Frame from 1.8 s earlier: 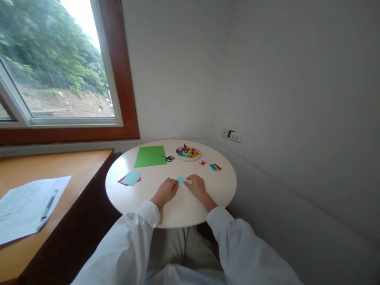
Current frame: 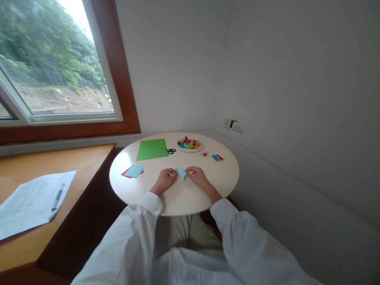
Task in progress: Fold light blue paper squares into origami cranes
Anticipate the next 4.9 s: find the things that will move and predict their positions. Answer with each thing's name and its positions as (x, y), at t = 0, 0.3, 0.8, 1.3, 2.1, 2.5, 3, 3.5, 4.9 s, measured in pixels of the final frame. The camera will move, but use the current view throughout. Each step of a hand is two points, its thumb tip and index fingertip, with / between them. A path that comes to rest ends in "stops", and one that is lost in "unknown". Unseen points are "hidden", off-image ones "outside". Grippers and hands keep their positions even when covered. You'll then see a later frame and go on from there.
left hand: (177, 175)/(178, 174) (177, 171)/(176, 174) (180, 170)/(178, 171) (178, 170)/(173, 165) (179, 172)/(178, 172) (180, 172)/(180, 170) (180, 172)/(179, 170) (179, 170)/(177, 170) (180, 172)/(179, 174)
right hand: (188, 174)/(184, 172) (182, 172)/(183, 170) (182, 168)/(185, 167) (181, 171)/(183, 168) (181, 172)/(182, 166) (181, 172)/(181, 171) (181, 173)/(180, 171) (179, 172)/(180, 168) (180, 169)/(181, 168)

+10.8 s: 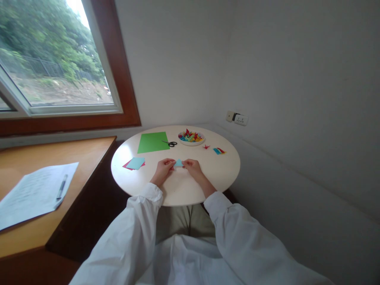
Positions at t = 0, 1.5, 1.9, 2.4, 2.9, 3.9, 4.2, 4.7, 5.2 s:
left hand: (177, 162)/(175, 162) (177, 162)/(177, 159) (176, 163)/(177, 161) (177, 164)/(178, 163) (179, 164)/(179, 164) (181, 166)/(181, 167) stops

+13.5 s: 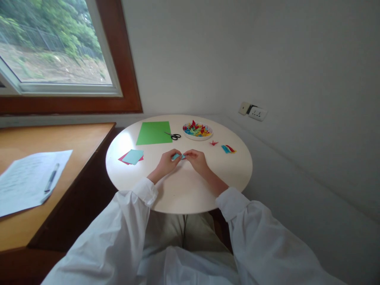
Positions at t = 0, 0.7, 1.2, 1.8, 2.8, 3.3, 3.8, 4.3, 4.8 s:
folded light blue paper: (178, 157) (180, 141) stops
left hand: (181, 157)/(182, 156) (181, 140)/(182, 141) (182, 142)/(181, 143) (181, 143)/(180, 143) (180, 145)/(181, 142) stops
right hand: (184, 155)/(184, 155) (186, 142)/(183, 141) (184, 143)/(184, 143) (184, 143)/(184, 143) (184, 143)/(185, 144) (184, 144)/(185, 145) (184, 143)/(186, 142) stops

